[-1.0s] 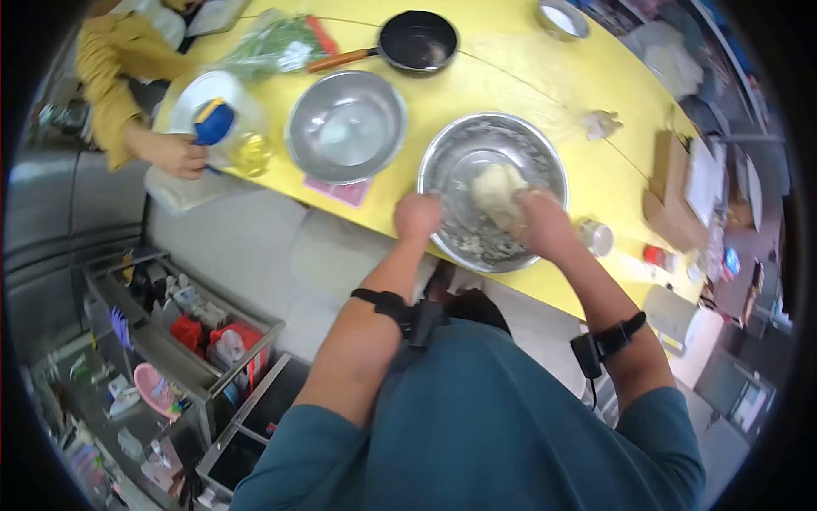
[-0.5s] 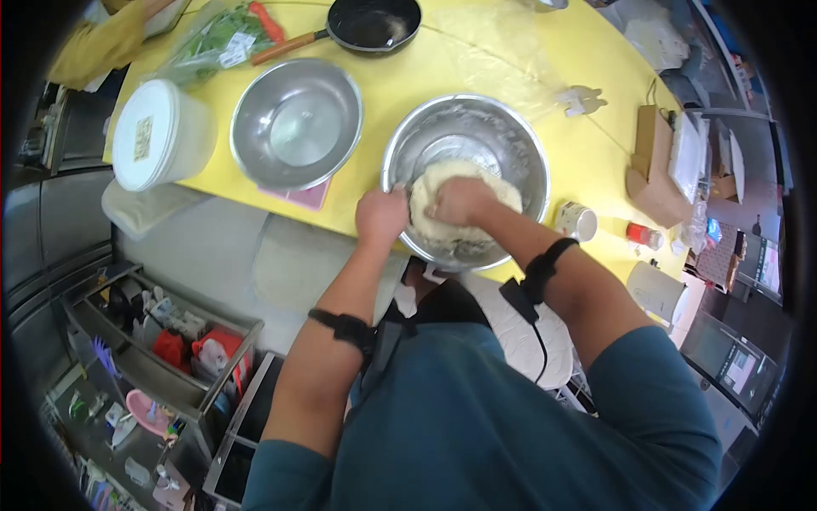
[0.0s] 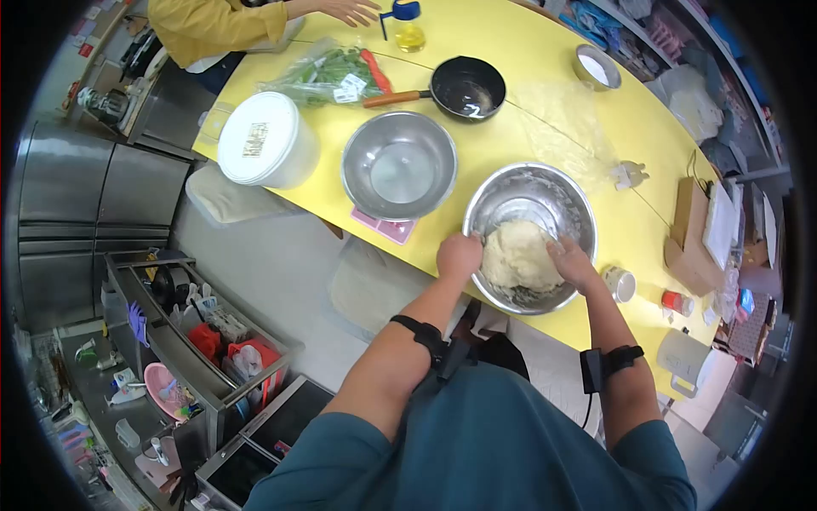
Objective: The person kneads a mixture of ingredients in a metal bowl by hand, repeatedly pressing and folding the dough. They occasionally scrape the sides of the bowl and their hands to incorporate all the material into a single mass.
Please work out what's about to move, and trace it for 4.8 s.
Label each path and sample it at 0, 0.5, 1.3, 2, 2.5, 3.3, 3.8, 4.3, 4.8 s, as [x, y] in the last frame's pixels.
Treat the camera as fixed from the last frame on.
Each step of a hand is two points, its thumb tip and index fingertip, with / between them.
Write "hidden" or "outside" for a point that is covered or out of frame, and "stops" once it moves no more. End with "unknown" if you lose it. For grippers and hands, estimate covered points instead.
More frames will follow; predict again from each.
large steel mixing bowl: [530, 238] [528, 255] [524, 257] [526, 258] [521, 252] [524, 261] [519, 260] [520, 256] [520, 252]
pale lump of dough: [521, 257] [507, 267] [512, 260] [515, 277] [512, 268] [520, 282] [514, 283] [507, 278] [506, 267]
left hand: [477, 233]/[467, 248] [473, 245]/[464, 259] [473, 245]/[456, 259] [474, 239]/[455, 252] [471, 246]/[451, 256] [473, 249]/[457, 262] [469, 252]/[452, 264] [466, 258]/[453, 273] [468, 249]/[453, 271]
right hand: [549, 245]/[560, 236] [501, 270]/[517, 260] [524, 226]/[535, 218] [503, 290]/[510, 285] [505, 236]/[515, 221] [507, 305]/[516, 293] [538, 256]/[543, 229] [520, 256]/[535, 255] [479, 276]/[485, 265]

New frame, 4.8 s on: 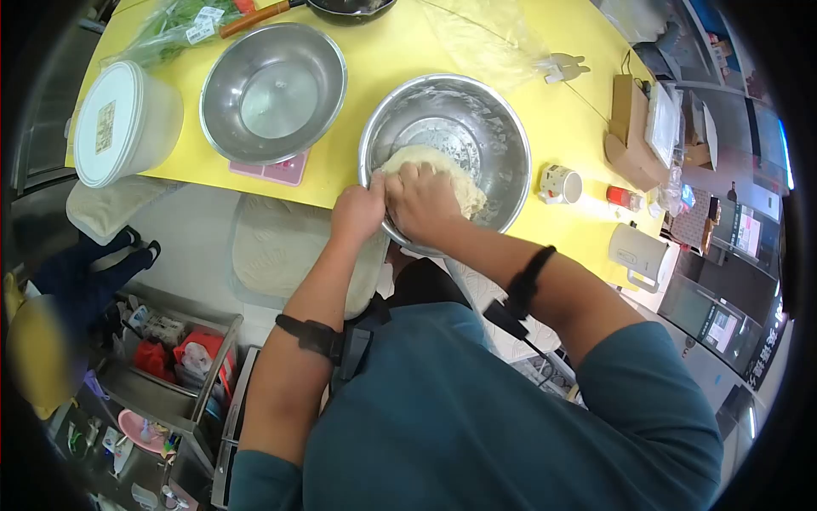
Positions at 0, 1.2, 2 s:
large steel mixing bowl: [444, 164] [456, 166] [488, 201]
pale lump of dough: [430, 185] [466, 204] [475, 226]
left hand: [378, 172]/[366, 201] [390, 178]/[371, 201] [431, 215]/[410, 232]
right hand: [399, 202]/[404, 187] [469, 215]/[465, 191] [468, 220]/[449, 189]

